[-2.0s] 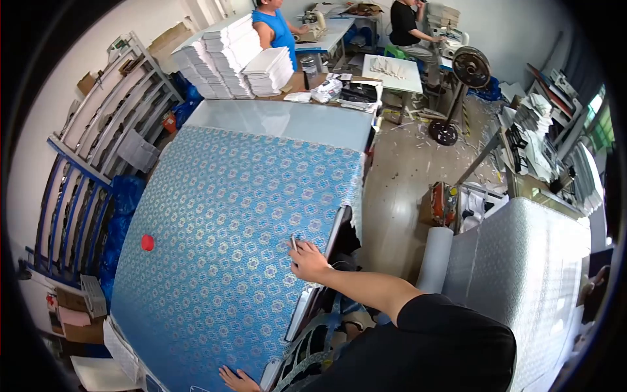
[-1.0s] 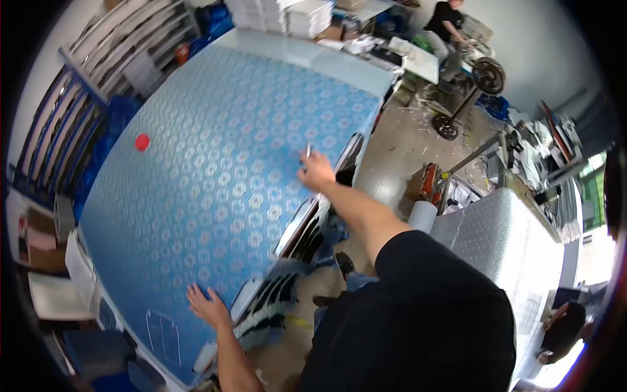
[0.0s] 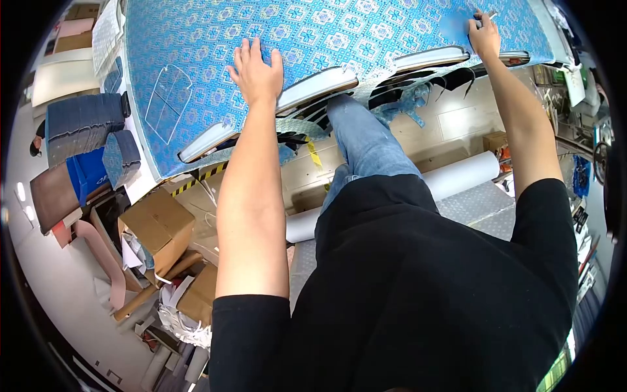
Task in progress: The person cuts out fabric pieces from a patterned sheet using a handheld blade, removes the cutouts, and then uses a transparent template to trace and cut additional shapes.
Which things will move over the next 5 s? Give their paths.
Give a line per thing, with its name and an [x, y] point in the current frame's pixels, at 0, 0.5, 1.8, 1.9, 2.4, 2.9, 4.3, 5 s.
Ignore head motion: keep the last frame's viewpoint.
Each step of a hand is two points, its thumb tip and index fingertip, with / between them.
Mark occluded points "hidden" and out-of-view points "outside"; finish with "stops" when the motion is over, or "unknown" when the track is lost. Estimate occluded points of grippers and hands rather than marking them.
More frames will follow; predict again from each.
gray-handled cutting blade: [489, 18] [490, 17] [489, 21] [489, 20] [484, 21] [486, 26] [225, 87] [217, 90]
transparent plastic template: [168, 103] [168, 103] [168, 103] [168, 103] [168, 103] [168, 103] [185, 93] [193, 94]
left hand: [275, 52]/[254, 38] [272, 53]/[254, 40] [272, 97]/[249, 85] [271, 99]/[248, 88] [274, 96]/[250, 84] [275, 103]/[252, 88] [173, 130]/[165, 114] [179, 133]/[168, 116]
right hand: [470, 19]/[475, 12] [470, 21]/[478, 11] [471, 26]/[479, 14] [471, 24]/[479, 13] [473, 22]/[477, 11] [475, 24]/[478, 13] [220, 99]/[219, 78] [214, 110]/[211, 90]

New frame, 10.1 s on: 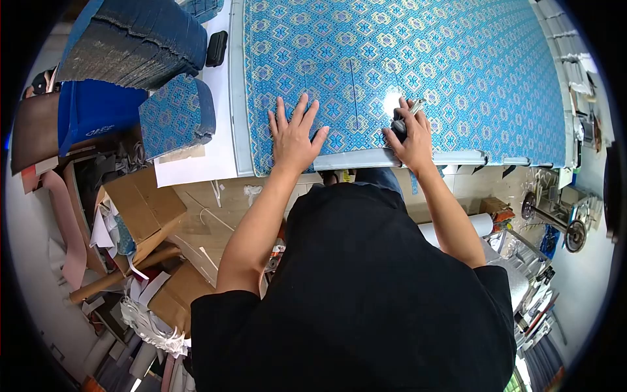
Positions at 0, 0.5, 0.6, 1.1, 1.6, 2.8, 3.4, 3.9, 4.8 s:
gray-handled cutting blade: [405, 120] [404, 119] [405, 119] [404, 120] [405, 119] [420, 137] [406, 135] [405, 132] [403, 130]
right hand: [387, 132]/[398, 111] [389, 131]/[399, 112] [387, 132]/[397, 111] [387, 131]/[398, 111] [387, 132]/[398, 110] [414, 138]/[421, 134] [402, 139]/[408, 133] [401, 135]/[406, 128] [398, 132]/[404, 127]

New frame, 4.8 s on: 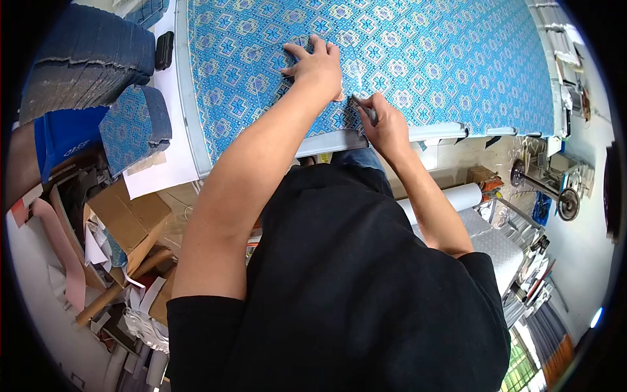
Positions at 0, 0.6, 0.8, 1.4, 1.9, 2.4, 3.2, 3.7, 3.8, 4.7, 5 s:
gray-handled cutting blade: [365, 108] [369, 99] [369, 98] [372, 99] [380, 106] [373, 110] [375, 92] [362, 38] [362, 36] [365, 35] [358, 30]
left hand: [339, 95]/[328, 43] [336, 94]/[329, 48] [334, 94]/[329, 46] [334, 96]/[330, 46] [341, 83]/[324, 41] [344, 86]/[328, 35] [342, 82]/[325, 42] [341, 84]/[329, 48] [339, 81]/[329, 47] [339, 96]/[322, 42] [340, 91]/[325, 45]
right hand: [360, 111]/[366, 105] [371, 106]/[369, 96] [373, 104]/[368, 96] [371, 103]/[369, 96] [372, 107]/[380, 102] [367, 110]/[377, 108] [369, 91]/[378, 88] [356, 41]/[360, 34] [356, 41]/[360, 34] [361, 40]/[362, 34] [359, 36]/[352, 30]

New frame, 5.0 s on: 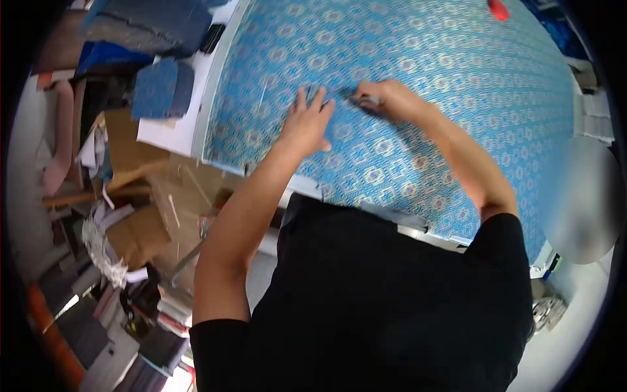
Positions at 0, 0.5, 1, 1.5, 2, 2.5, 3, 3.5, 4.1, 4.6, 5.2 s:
gray-handled cutting blade: [364, 100] [360, 93] [361, 95] [366, 95] [355, 107] [351, 104] [357, 104] [355, 89] [269, 73] [272, 75] [389, 133]
left hand: [324, 146]/[331, 101] [324, 146]/[331, 102] [323, 143]/[332, 102] [324, 144]/[332, 101] [325, 145]/[330, 100] [329, 141]/[329, 98] [326, 144]/[322, 96] [325, 146]/[320, 95] stops
right hand: [363, 106]/[359, 98] [359, 99]/[353, 92] [357, 102]/[355, 95] [358, 100]/[360, 92] [346, 107]/[357, 105] [341, 100]/[353, 101] [349, 104]/[357, 100] [352, 95]/[349, 87] [271, 76]/[267, 72] [271, 80]/[266, 75] [381, 133]/[388, 128]

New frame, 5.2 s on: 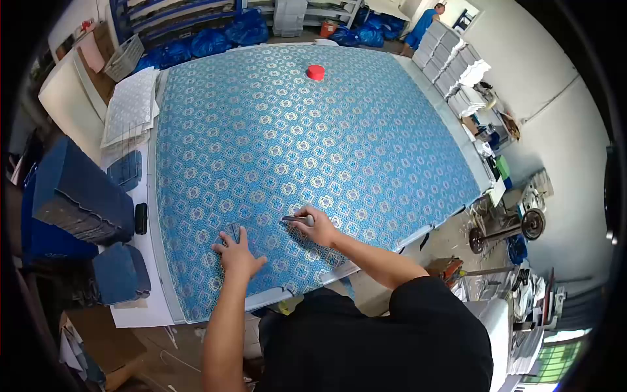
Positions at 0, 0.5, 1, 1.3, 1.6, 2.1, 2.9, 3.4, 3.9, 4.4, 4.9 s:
gray-handled cutting blade: [299, 220] [287, 259] [282, 264] [282, 263] [280, 265] [269, 273] [243, 278] [223, 282] [224, 282] [226, 288] [216, 292]
left hand: [265, 263]/[239, 230] [258, 259]/[229, 229] [260, 265]/[233, 239] [266, 269]/[239, 242] [269, 269]/[244, 243] [267, 274]/[245, 246] [233, 266]/[220, 241] [219, 263]/[223, 237] [214, 261]/[221, 235] [222, 269]/[228, 237] [229, 259]/[232, 243]
right hand: [294, 224]/[296, 217] [290, 265]/[281, 261] [284, 269]/[277, 268] [284, 266]/[277, 266] [282, 268]/[276, 267] [270, 277]/[263, 274] [245, 282]/[240, 279] [224, 285]/[220, 282] [225, 284]/[218, 281] [228, 292]/[222, 286] [212, 292]/[217, 288]

